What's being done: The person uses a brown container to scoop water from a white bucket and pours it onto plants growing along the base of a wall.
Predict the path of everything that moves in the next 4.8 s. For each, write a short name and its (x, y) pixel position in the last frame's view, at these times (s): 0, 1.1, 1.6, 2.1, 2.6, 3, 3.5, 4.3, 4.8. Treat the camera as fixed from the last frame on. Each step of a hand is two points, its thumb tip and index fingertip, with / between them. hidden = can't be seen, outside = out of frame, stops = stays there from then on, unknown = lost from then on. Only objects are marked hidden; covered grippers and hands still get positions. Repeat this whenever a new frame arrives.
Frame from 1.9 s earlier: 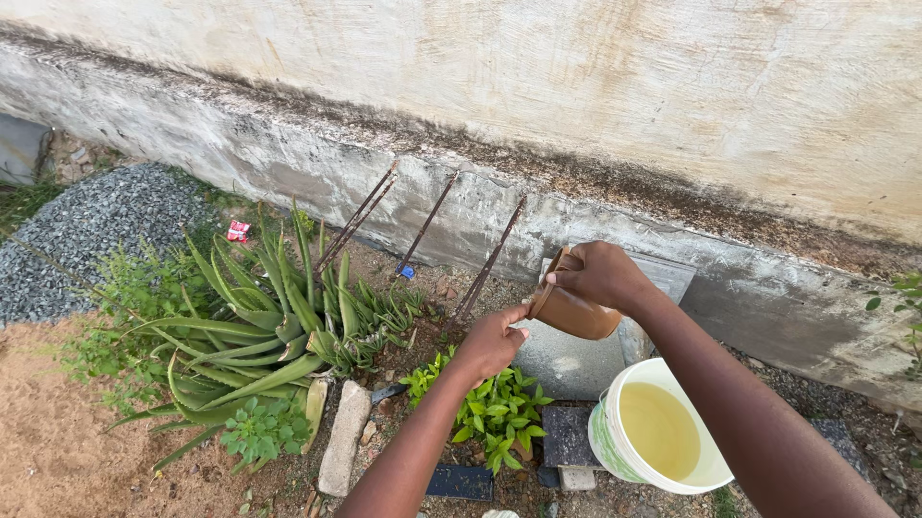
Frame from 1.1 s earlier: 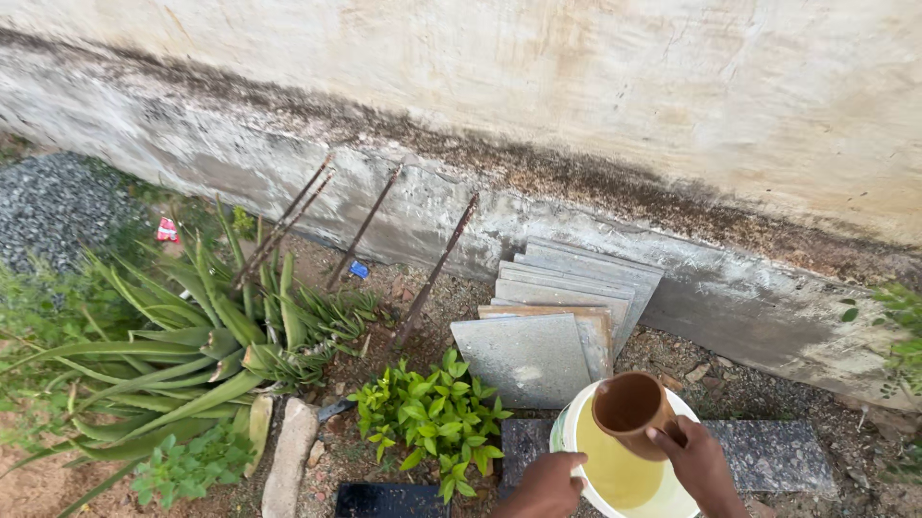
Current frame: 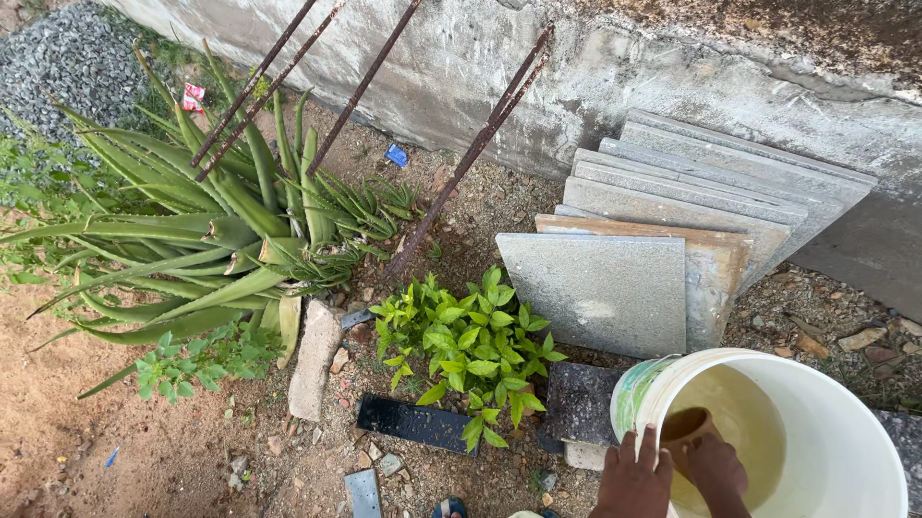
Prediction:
brown plastic mug: (690, 436) (873, 433) (648, 432) (610, 429) (569, 449) (564, 434) (603, 414) (628, 412) (611, 383)
left hand: (668, 478)/(665, 446) outside/(694, 517) outside/(552, 417) (524, 491)/(532, 363) (437, 513)/(505, 355) (403, 500)/(499, 343) (421, 468)/(513, 330) (428, 444)/(515, 311) (388, 421)/(508, 296)
right hand: (677, 437)/(696, 436) outside outside/(864, 493) outside/(898, 447) unknown

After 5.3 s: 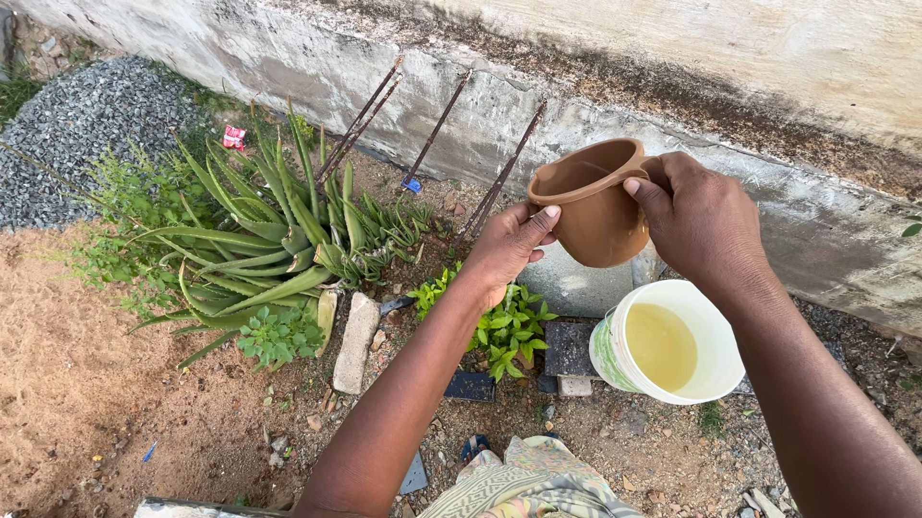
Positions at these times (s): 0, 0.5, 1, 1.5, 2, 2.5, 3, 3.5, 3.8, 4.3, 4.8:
brown plastic mug: (594, 203) (586, 198) (585, 194) (583, 192) (580, 192) (579, 190) (579, 190) (576, 189) (575, 188) (571, 187) (576, 182)
left hand: (555, 211)/(556, 213) (548, 206)/(550, 206) (545, 201)/(549, 202) (543, 201)/(548, 202) (540, 200)/(545, 201) (537, 199)/(544, 200) (538, 199)/(542, 200) (536, 198)/(539, 200) (534, 198)/(538, 198) (532, 198)/(537, 198) (537, 190)/(539, 197)
right hand: (629, 186)/(651, 180) (621, 180)/(644, 175) (619, 176)/(643, 169) (618, 175)/(642, 165) (614, 174)/(640, 167) (612, 171)/(635, 163) (612, 173)/(635, 164) (608, 173)/(632, 161) (608, 172)/(634, 160) (605, 167)/(628, 155) (610, 156)/(631, 156)

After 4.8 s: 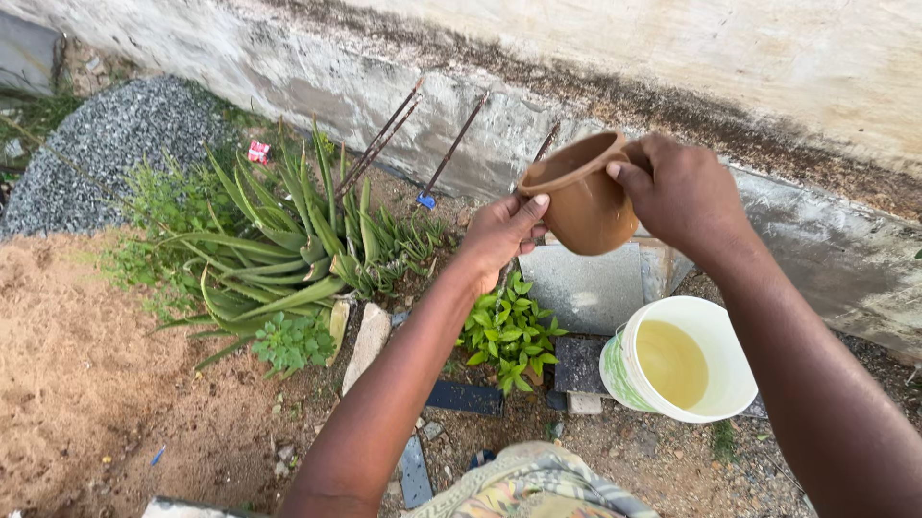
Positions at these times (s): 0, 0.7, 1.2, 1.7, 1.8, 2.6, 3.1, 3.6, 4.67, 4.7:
brown plastic mug: (583, 193) (587, 190) (589, 189) (591, 189) (591, 191) (588, 193) (574, 181) (495, 151) (365, 101) (365, 101)
left hand: (546, 200)/(548, 208) (549, 201)/(549, 205) (554, 203)/(551, 207) (556, 205)/(553, 207) (557, 205)/(553, 208) (550, 209)/(549, 212) (590, 238)/(544, 204) (534, 214)/(490, 194) (404, 140)/(381, 146) (403, 140)/(381, 146)
right hand: (615, 168)/(637, 169) (615, 161)/(635, 156) (618, 160)/(635, 155) (621, 162)/(637, 158) (620, 163)/(639, 157) (616, 168)/(630, 161) (597, 149)/(613, 141) (514, 119)/(530, 113) (367, 69)/(386, 70) (365, 68)/(384, 69)

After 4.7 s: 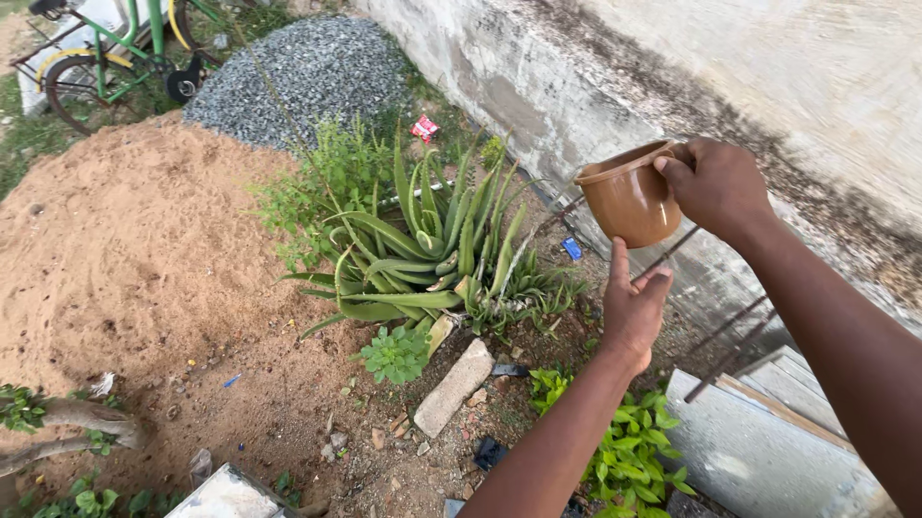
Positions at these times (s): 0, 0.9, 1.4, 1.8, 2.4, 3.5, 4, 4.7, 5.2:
brown plastic mug: (631, 194) (593, 165) (626, 157) (639, 157) (647, 167) (640, 178) (620, 182) (571, 177) (558, 175)
left hand: (669, 273)/(615, 244) (561, 408)/(554, 391) (581, 416)/(575, 398) (590, 423)/(585, 408) (561, 329)/(564, 311) (606, 156)/(603, 158) (585, 161)/(580, 160) (533, 157)/(530, 155) (519, 156)/(516, 155)
right hand: (660, 163)/(676, 166) (615, 131)/(627, 138) (650, 120)/(664, 128) (663, 120)/(675, 129) (670, 131)/(685, 140) (656, 135)/(675, 142) (631, 140)/(644, 144) (579, 131)/(593, 138) (565, 132)/(581, 135)

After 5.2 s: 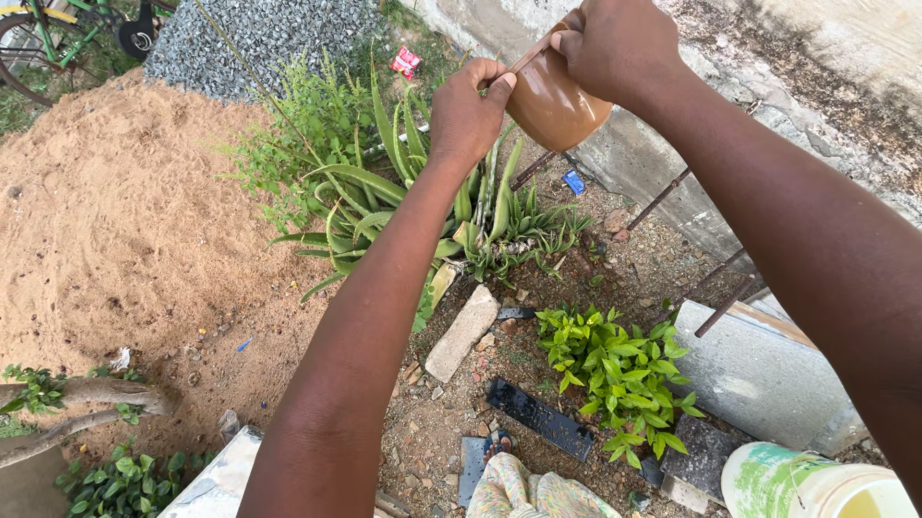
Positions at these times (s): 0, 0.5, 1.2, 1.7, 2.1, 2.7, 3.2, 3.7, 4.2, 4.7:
brown plastic mug: (556, 96) (602, 93) (686, 110) (701, 127) (708, 140) (725, 153) (738, 196) (768, 286) (823, 360) (811, 476)
left hand: (508, 77)/(504, 77) (527, 98)/(527, 92) (555, 123)/(553, 118) (573, 127)/(572, 119) (584, 132)/(581, 128) (598, 147)/(596, 142) (663, 197)/(656, 172) (709, 283)/(707, 253) (753, 358)/(748, 325) (774, 492)/(774, 465)
right hand: (561, 39)/(581, 40) (611, 38)/(632, 47) (704, 60)/(728, 65) (719, 78)/(741, 80) (727, 95)/(747, 94) (746, 106)/(771, 114) (759, 155)/(780, 172) (783, 261)/(820, 258) (841, 339)/(880, 337) (845, 505)/(848, 503)

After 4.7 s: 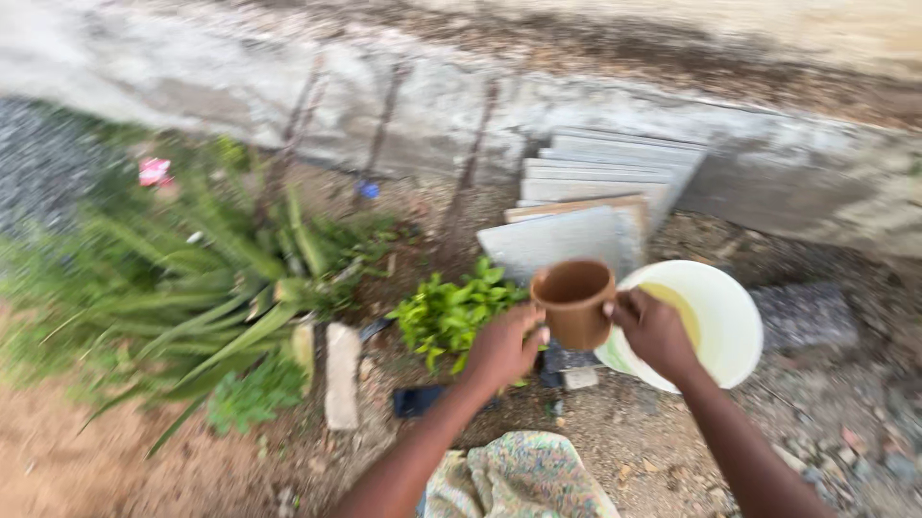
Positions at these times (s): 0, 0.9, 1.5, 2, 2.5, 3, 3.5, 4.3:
brown plastic mug: (575, 304) (650, 360) (629, 337) (706, 331) (687, 306) (621, 311) (585, 307) (563, 304)
left hand: (546, 333)/(543, 313) (527, 449)/(522, 436) (543, 451)/(540, 438) (591, 404)/(586, 383) (654, 356)/(622, 281) (594, 323)/(563, 288) (550, 314)/(531, 289) (524, 307)/(506, 279)
right hand: (609, 308)/(620, 306) (653, 366)/(660, 369) (641, 349)/(648, 348) (729, 372)/(738, 366) (738, 344)/(749, 346) (677, 309)/(680, 298) (630, 299)/(641, 296) (604, 292)/(612, 288)

